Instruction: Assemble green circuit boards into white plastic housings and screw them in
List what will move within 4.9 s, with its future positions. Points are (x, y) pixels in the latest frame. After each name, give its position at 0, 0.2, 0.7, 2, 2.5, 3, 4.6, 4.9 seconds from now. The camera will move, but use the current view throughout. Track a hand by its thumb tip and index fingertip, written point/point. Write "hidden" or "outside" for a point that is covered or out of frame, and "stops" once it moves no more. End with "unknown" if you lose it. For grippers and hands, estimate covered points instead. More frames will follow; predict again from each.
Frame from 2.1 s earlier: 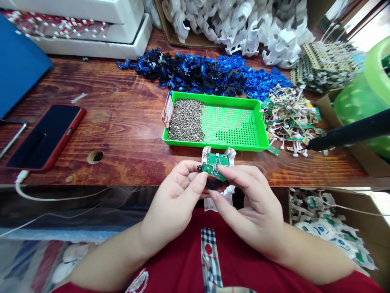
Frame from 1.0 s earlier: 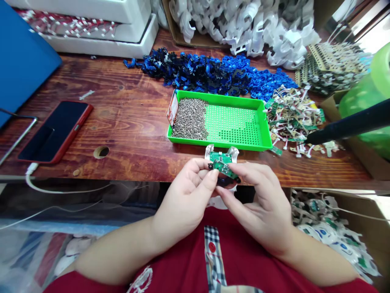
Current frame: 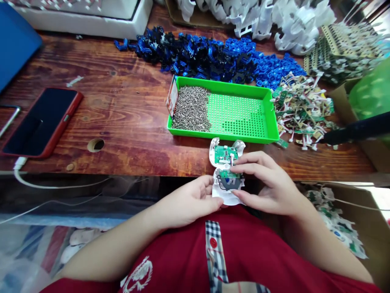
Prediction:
white plastic housing with circuit board: (227, 169) (229, 173) (230, 176) (218, 169) (215, 176) (221, 175) stops
small green circuit board on black bracket: (231, 178) (233, 182) (225, 187) (216, 180) (213, 185) (220, 182) stops
black electric screwdriver: (363, 130) (363, 130) (363, 130) (363, 130) (363, 130) hidden hidden (307, 111)
left hand: (228, 203)/(232, 186) (232, 211)/(233, 177) (230, 192)/(233, 170) (222, 184)/(219, 164) (227, 191)/(226, 181) (234, 187)/(227, 168) (234, 183)/(227, 164) (234, 184)/(227, 162)
right hand: (238, 192)/(233, 169) (241, 200)/(235, 176) (243, 210)/(229, 189) (233, 193)/(225, 184) unknown

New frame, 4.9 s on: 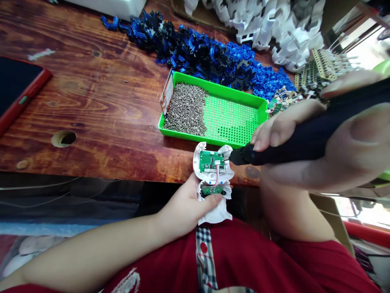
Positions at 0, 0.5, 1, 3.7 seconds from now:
black electric screwdriver: (323, 135) (320, 145) (333, 78) (336, 77)

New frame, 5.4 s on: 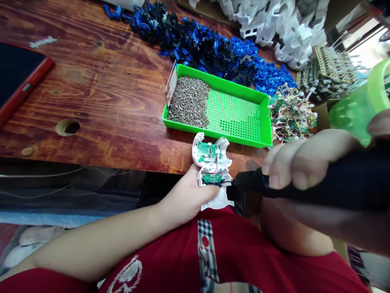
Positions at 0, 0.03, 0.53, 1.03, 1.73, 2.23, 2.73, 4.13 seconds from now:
black electric screwdriver: (323, 181) hidden (318, 186) (335, 85) (315, 37) (314, 40) hidden hidden

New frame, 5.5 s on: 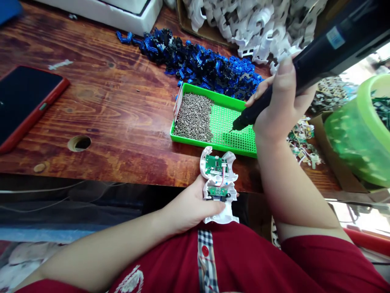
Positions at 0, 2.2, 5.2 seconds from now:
white plastic housing with circuit board: (219, 185) (219, 185) (225, 193)
small green circuit board on black bracket: (219, 192) (218, 192) (224, 202)
left hand: (232, 207)/(227, 171) (229, 207)/(226, 173) (235, 224)/(237, 189)

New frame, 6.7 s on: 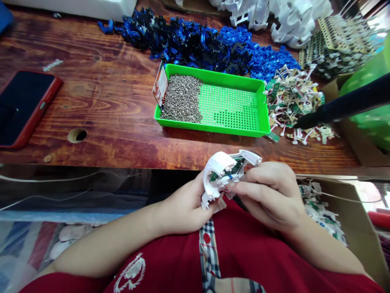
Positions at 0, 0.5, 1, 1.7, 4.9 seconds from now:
white plastic housing with circuit board: (224, 179) (222, 180) (226, 181) (237, 191) (227, 190)
left hand: (223, 204)/(234, 178) (217, 206)/(227, 176) (217, 206)/(228, 173) (215, 205)/(237, 181) (232, 205)/(235, 168)
right hand: (238, 189)/(230, 187) (238, 190)/(228, 187) (247, 191)/(249, 182) (228, 201)/(232, 176) unknown

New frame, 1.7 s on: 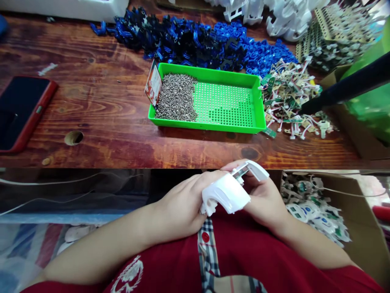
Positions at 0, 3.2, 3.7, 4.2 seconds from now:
white plastic housing with circuit board: (232, 189) (222, 187) (218, 181) (220, 183)
black electric screwdriver: (350, 87) hidden hidden outside
left hand: (211, 203)/(232, 179) (227, 203)/(230, 166) (227, 205)/(224, 170) (227, 204)/(230, 179)

